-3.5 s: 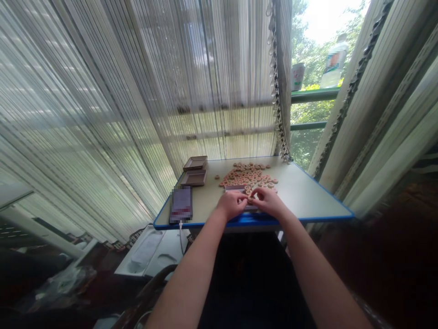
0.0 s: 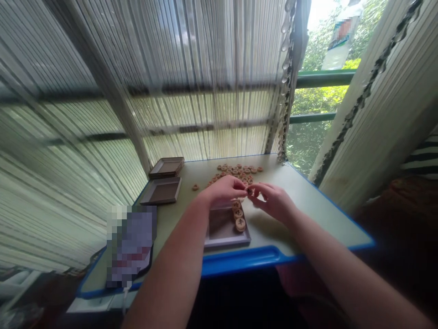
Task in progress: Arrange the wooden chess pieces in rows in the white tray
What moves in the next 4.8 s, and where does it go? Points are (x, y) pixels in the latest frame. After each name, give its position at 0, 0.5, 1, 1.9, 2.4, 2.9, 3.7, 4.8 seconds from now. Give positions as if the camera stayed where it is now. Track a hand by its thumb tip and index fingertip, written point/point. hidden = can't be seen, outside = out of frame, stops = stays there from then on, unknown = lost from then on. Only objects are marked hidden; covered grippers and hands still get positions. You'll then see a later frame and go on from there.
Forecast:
round wooden chess piece: (250, 191) (235, 229) (232, 234) hidden hidden hidden (242, 235) (242, 234)
left hand: (249, 196)/(250, 197) (226, 199)/(229, 195) (215, 229)/(225, 227) (217, 234)/(228, 235) (219, 236)/(228, 240) (224, 238)/(235, 241) (226, 239)/(237, 243) (231, 239)/(239, 240)
right hand: (251, 197)/(247, 191) (238, 231)/(237, 222) (230, 244)/(231, 234) (259, 214)/(250, 220) (248, 218)/(245, 224) (245, 221)/(243, 224) (247, 225)/(244, 226) (247, 227)/(244, 223)

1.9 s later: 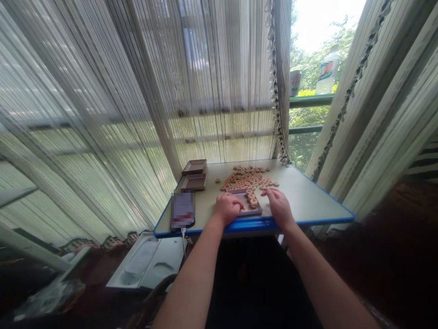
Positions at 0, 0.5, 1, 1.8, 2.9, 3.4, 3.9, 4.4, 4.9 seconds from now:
left hand: (237, 204)/(244, 206) (238, 205)/(244, 209) (242, 206)/(249, 209) (243, 207)/(250, 211) (246, 206)/(252, 209) (254, 210)/(250, 207) (253, 208)/(250, 206) (241, 198)/(239, 193) (236, 194)/(236, 194)
right hand: (265, 189)/(259, 196) (258, 194)/(256, 200) (256, 196)/(255, 200) (257, 198)/(255, 201) (257, 200)/(255, 200) (257, 200)/(255, 199) (257, 198)/(255, 198) stops

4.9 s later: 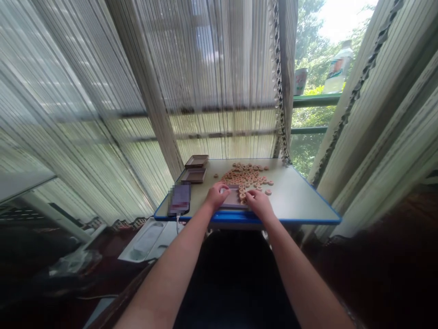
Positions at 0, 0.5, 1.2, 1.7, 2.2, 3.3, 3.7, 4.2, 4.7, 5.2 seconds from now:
left hand: (229, 190)/(228, 190) (224, 183)/(225, 187) (231, 168)/(232, 169) (230, 165)/(231, 169) (220, 175)/(220, 172) (221, 172)/(225, 170) (226, 173)/(230, 174) (226, 173)/(228, 173) (229, 174)/(229, 172) (233, 167)/(233, 165)
right hand: (247, 193)/(244, 196) (247, 195)/(244, 195) (253, 172)/(253, 170) (236, 166)/(233, 163) (234, 168)/(229, 169) (236, 171)/(232, 170) (240, 174)/(237, 171) (242, 179)/(242, 178) (248, 175)/(244, 176) (239, 171)/(238, 167)

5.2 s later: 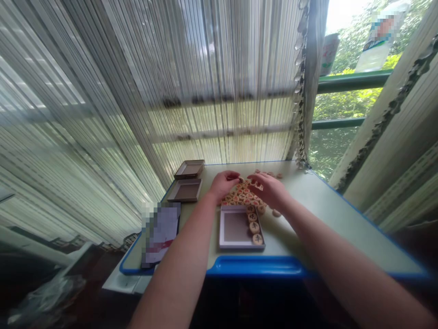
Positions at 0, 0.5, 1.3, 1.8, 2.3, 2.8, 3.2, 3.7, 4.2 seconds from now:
left hand: (240, 181)/(240, 176) (247, 185)/(245, 181) (228, 187)/(230, 186) (232, 189)/(235, 187) (226, 192)/(230, 191) (226, 193)/(230, 193) (217, 190)/(221, 191) (229, 180)/(231, 180) (228, 186)/(230, 185)
right hand: (250, 187)/(247, 180) (247, 190)/(244, 185) (250, 195)/(249, 189) (254, 192)/(252, 187) (250, 197)/(247, 192) (249, 197)/(246, 191) (249, 196)/(247, 188) (258, 184)/(253, 181) (259, 188)/(254, 187)

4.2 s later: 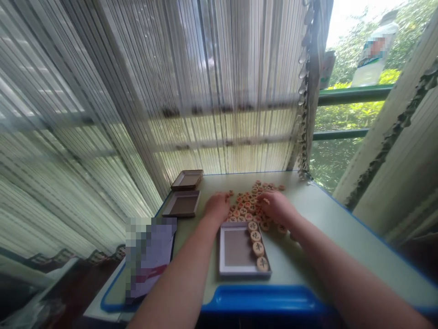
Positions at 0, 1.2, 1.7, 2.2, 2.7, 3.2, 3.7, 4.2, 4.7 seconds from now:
left hand: (229, 199)/(231, 197) (249, 211)/(249, 212) (254, 208)/(253, 209) (249, 210)/(249, 210) (249, 208)/(251, 208) (247, 207)/(249, 208) (240, 205)/(247, 206) (231, 198)/(238, 198) (228, 207)/(234, 203)
right hand: (263, 201)/(257, 199) (277, 198)/(277, 198) (279, 197)/(274, 194) (263, 202)/(263, 201) (255, 207)/(252, 202) (255, 206)/(252, 205) (249, 209)/(251, 209) (251, 203)/(254, 209) (265, 200)/(265, 202)

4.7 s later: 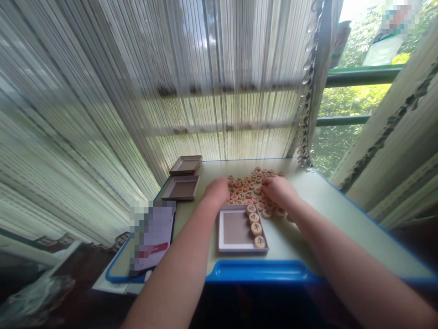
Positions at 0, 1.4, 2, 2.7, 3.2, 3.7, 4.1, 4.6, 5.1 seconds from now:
left hand: (226, 192)/(232, 188) (226, 192)/(233, 190) (224, 188)/(227, 185) (224, 186)/(229, 181) (236, 182)/(238, 183) (234, 185)/(239, 185) (234, 186)/(237, 184) (237, 184)/(241, 185) (236, 186)/(242, 184)
right hand: (263, 186)/(262, 187) (249, 193)/(250, 192) (252, 191)/(251, 190) (267, 188)/(267, 183) (276, 188)/(272, 183) (268, 184)/(263, 183) (270, 184)/(264, 182) (272, 187)/(267, 186) (269, 185)/(270, 186)

